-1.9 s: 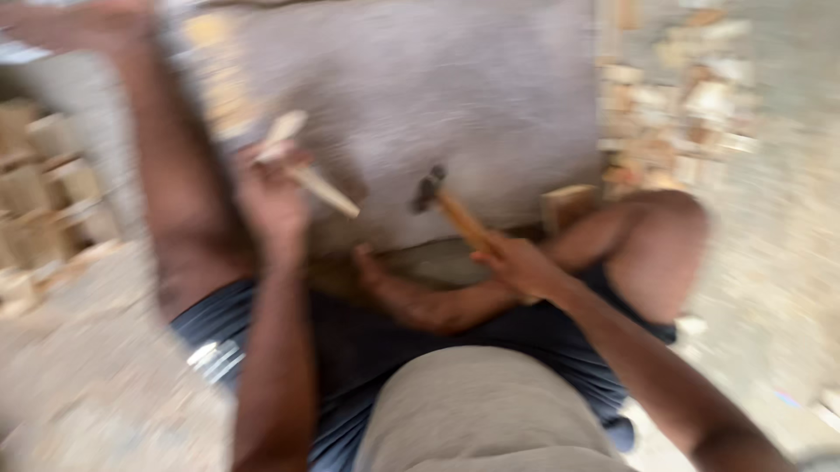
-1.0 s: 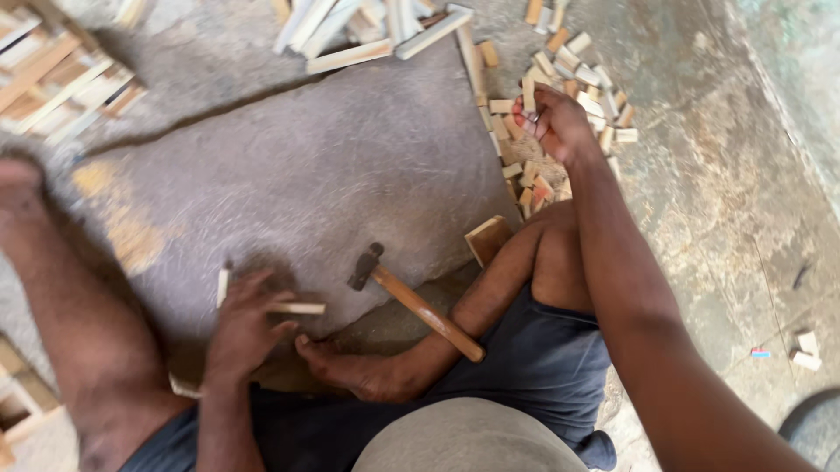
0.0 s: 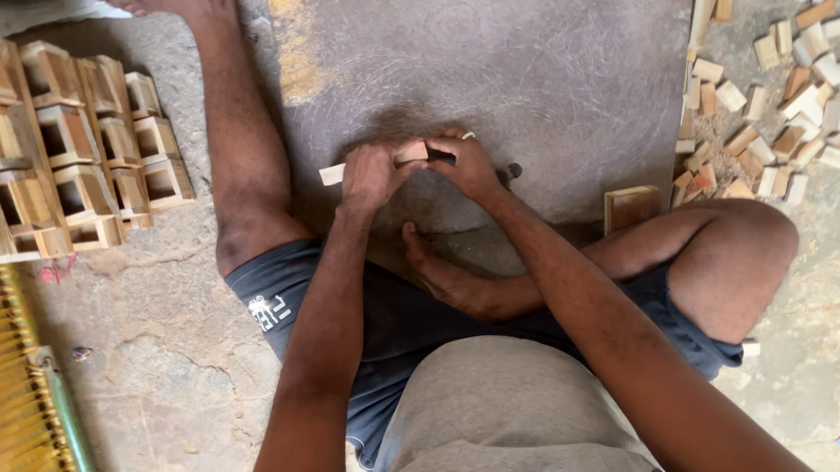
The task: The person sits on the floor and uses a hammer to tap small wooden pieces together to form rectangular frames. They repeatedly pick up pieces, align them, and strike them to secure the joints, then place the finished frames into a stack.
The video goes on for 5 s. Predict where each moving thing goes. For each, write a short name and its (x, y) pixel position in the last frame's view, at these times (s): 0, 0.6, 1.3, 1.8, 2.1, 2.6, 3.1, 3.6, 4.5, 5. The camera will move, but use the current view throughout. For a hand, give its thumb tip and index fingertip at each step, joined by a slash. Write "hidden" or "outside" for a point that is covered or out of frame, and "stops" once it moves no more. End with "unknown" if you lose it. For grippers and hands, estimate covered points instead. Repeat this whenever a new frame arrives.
hammer with wooden handle: (514, 177) (514, 177) (475, 168) (526, 233) (526, 233) (526, 233) (526, 233) (520, 241) (528, 167) (551, 193)
L-shaped wooden slat with end block: (374, 161) (394, 165) (377, 168) (423, 139) (418, 137) (437, 141) (437, 141) (408, 159) (406, 157) (399, 154)
small pale wooden block: (423, 155) (422, 162) (414, 162) (374, 156) (368, 159) (415, 135) hidden hidden hidden hidden
whitish wooden slat: outside outside outside outside outside (570, 97) (407, 114) (423, 149) (421, 145) (400, 147)
left hand: (424, 166)/(418, 137) (431, 167)/(425, 145) (421, 172)/(412, 150) (379, 160)/(381, 140) (374, 169)/(378, 137) (421, 105)/(414, 79) (425, 120)/(410, 95) (477, 151)/(472, 121) (481, 147)/(478, 110) (369, 143)/(353, 125)
right hand: (425, 165)/(426, 140) (484, 191)/(501, 150) (487, 210)/(496, 202) (604, 69)/(604, 59) outside (618, 148)/(613, 129) (582, 190)/(583, 170) (523, 234)/(522, 212) (549, 198)/(558, 173) (541, 216)/(543, 221)

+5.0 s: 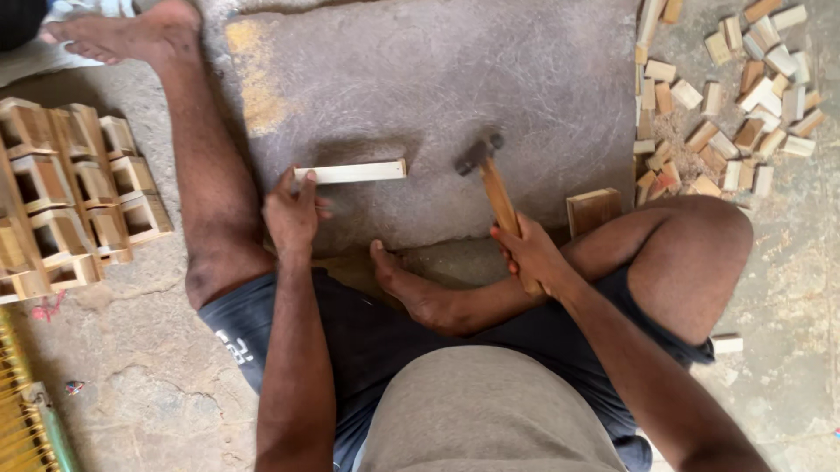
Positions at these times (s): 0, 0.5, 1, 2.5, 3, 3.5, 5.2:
hammer with wooden handle: (499, 203) (485, 194) (470, 191) (473, 203) (485, 219) (480, 203) (484, 214)
L-shaped wooden slat with end block: (350, 177) (359, 171) (358, 173) (450, 213) outside outside hidden
whitish wooden slat: (350, 170) (368, 166) (373, 168) (428, 222) outside outside hidden
pale cream wooden slat: hidden hidden hidden outside outside outside (297, 171)
left hand: (316, 169)/(301, 154) (414, 178)/(403, 155) (414, 174)/(400, 156) (416, 183)/(425, 158) outside outside (298, 138)/(310, 143)
right hand: (490, 227)/(495, 231) (479, 223)/(482, 228) (468, 218)/(469, 224) (430, 252)/(428, 239) (478, 221)/(480, 199) (479, 198)/(479, 182) (554, 183)/(551, 175)

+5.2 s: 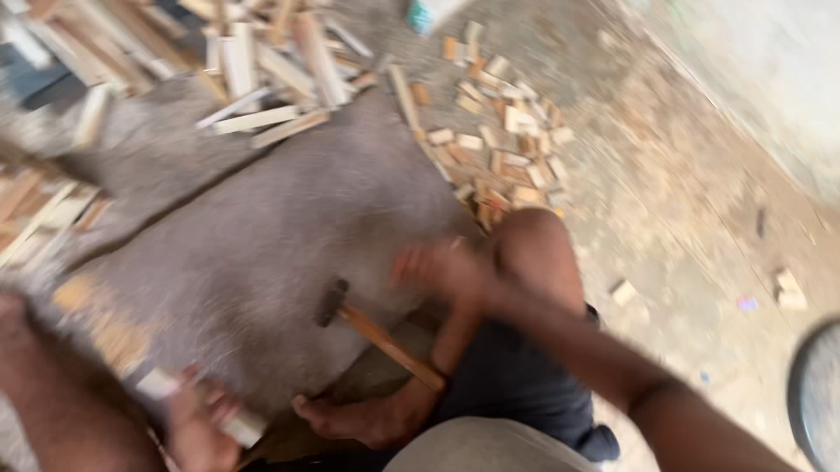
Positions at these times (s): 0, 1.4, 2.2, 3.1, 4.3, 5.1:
pale cream wooden slat: (199, 404) (218, 385) (214, 349) (254, 382) (284, 349) (253, 361)
small tan wooden block: hidden (307, 347) (255, 356) (269, 357) (225, 360) (196, 384)
left hand: (179, 382)/(196, 374) (120, 438)/(130, 405) (166, 384)/(146, 370) (278, 362)/(261, 344) (228, 371)/(215, 381) (254, 359)/(251, 341)
right hand: (422, 283)/(416, 277) (313, 355)/(299, 342) (263, 372)/(248, 351) (291, 356)/(278, 329) (461, 153)/(459, 156) (385, 194)/(362, 170)

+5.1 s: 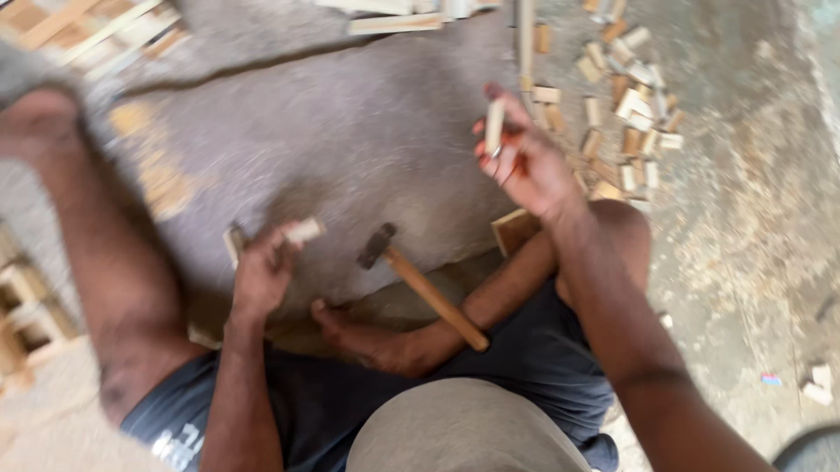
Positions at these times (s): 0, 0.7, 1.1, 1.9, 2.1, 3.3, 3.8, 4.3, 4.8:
hammer with wooden handle: (420, 285) (420, 285) (420, 285) (420, 285) (420, 285) (397, 253) (389, 269) stops
pale cream wooden slat: (278, 243) (180, 258) (204, 259) (257, 261) (261, 261) (283, 246) (283, 232) (272, 234) (272, 234)
small tan wooden block: (235, 244) (249, 278) (183, 292) (213, 281) (214, 281) hidden (331, 211) (324, 212) (324, 212)
small light wooden block: (495, 126) (302, 248) (299, 230) (303, 242) (308, 243) (316, 235) (240, 257) hidden hidden
light tan wooden slat: hidden hidden hidden hidden hidden hidden outside (346, 260) (280, 210)
left hand: (296, 243)/(296, 224) (151, 225)/(149, 202) (252, 232)/(235, 210) (306, 252)/(297, 229) (307, 252)/(298, 230) (302, 248)/(288, 227) (253, 271)/(250, 238) (295, 268)/(278, 228) (308, 212)/(296, 189)
right hand: (501, 133)/(485, 98) (312, 249)/(308, 212) (303, 248)/(296, 224) (314, 250)/(307, 232) (317, 253)/(306, 228) (400, 268)/(409, 253) (411, 39)/(408, 10) (393, 241)/(388, 228) (427, 240)/(427, 224)

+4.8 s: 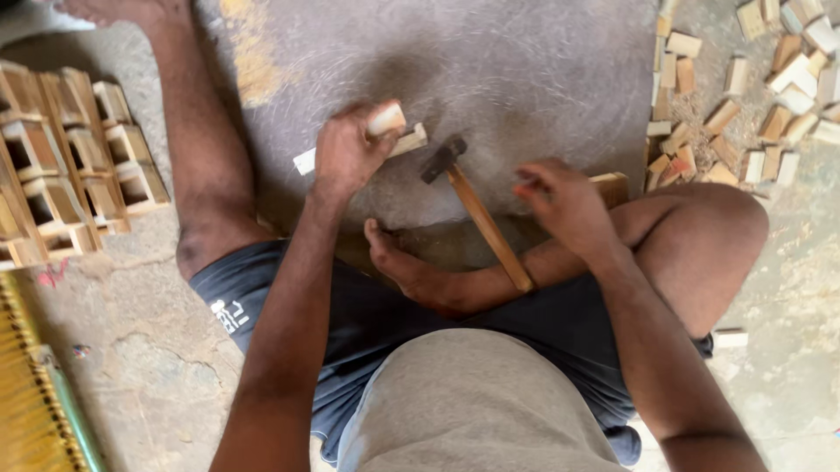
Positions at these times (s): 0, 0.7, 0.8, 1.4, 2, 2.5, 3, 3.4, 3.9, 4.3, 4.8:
hammer with wooden handle: (476, 212) (485, 177) (486, 166) (482, 172) (508, 180) (508, 156) (496, 163) (467, 180) (497, 167) (475, 173) (469, 158)
pale cream wooden slat: (361, 149) (389, 159) (390, 152) (386, 156) (377, 154) (358, 136) (370, 154) (369, 153) (371, 154) (363, 153) (354, 151)
light tan wooden slat: (374, 127) (382, 155) (381, 147) (376, 152) (372, 151) (346, 135) (365, 158) (360, 158) (366, 158) (361, 156) (357, 154)
left hand: (401, 134)/(393, 107) (419, 146)/(413, 122) (417, 146)/(412, 121) (416, 147)/(413, 124) (419, 150)/(410, 130) (350, 106)/(358, 90) (409, 169)/(404, 142) (407, 155)/(399, 136) (410, 156)/(402, 138) (409, 153)/(400, 135) (410, 155)/(391, 81)
right hand: (520, 190)/(524, 172) (478, 210)/(486, 196) (477, 201)/(483, 186) (473, 205)/(476, 190) (498, 219)/(510, 183) (505, 205)/(516, 207) (490, 201)/(499, 209) (466, 220)/(473, 222) (489, 219)/(498, 201) (499, 217)/(506, 196) (483, 198)/(497, 186)

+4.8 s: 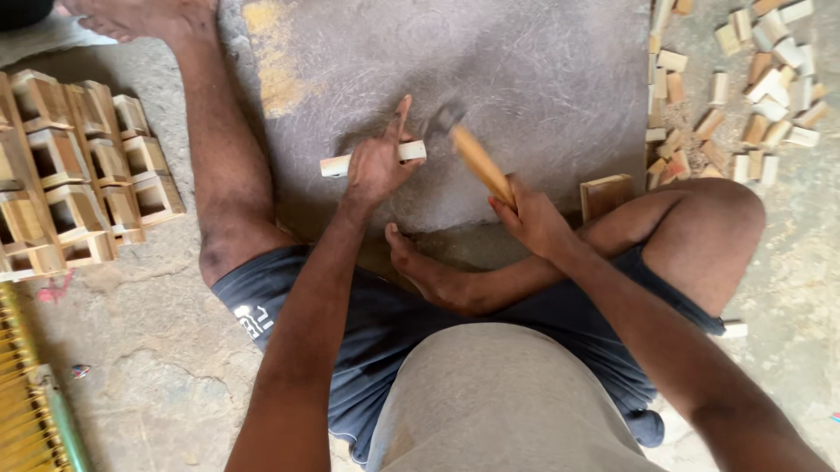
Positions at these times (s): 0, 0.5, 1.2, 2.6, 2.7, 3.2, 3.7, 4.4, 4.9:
hammer with wooden handle: (482, 164) (504, 219) stops
pale cream wooden slat: (374, 159) (426, 164) outside outside outside hidden hidden hidden hidden
light tan wooden slat: (374, 163) (402, 164) outside outside outside hidden hidden hidden hidden
grey-white wooden slat: hidden outside outside outside outside outside outside (351, 153) (342, 150)
small beige wooden block: hidden hidden hidden hidden hidden hidden hidden (770, 72) (574, 66)
left hand: (422, 165)/(406, 96) (415, 137)/(403, 127) (285, 141)/(298, 137) (366, 162)/(364, 155) (366, 153)/(367, 145) (382, 139)/(380, 136) (396, 122)/(375, 106) (327, 118)/(345, 108) (321, 116)/(327, 106)
right hand: (494, 202)/(506, 191) (463, 220)/(476, 182) outside (379, 140)/(386, 149) (393, 147)/(399, 158) outside outside (747, 78)/(781, 65) (588, 58)/(559, 63)

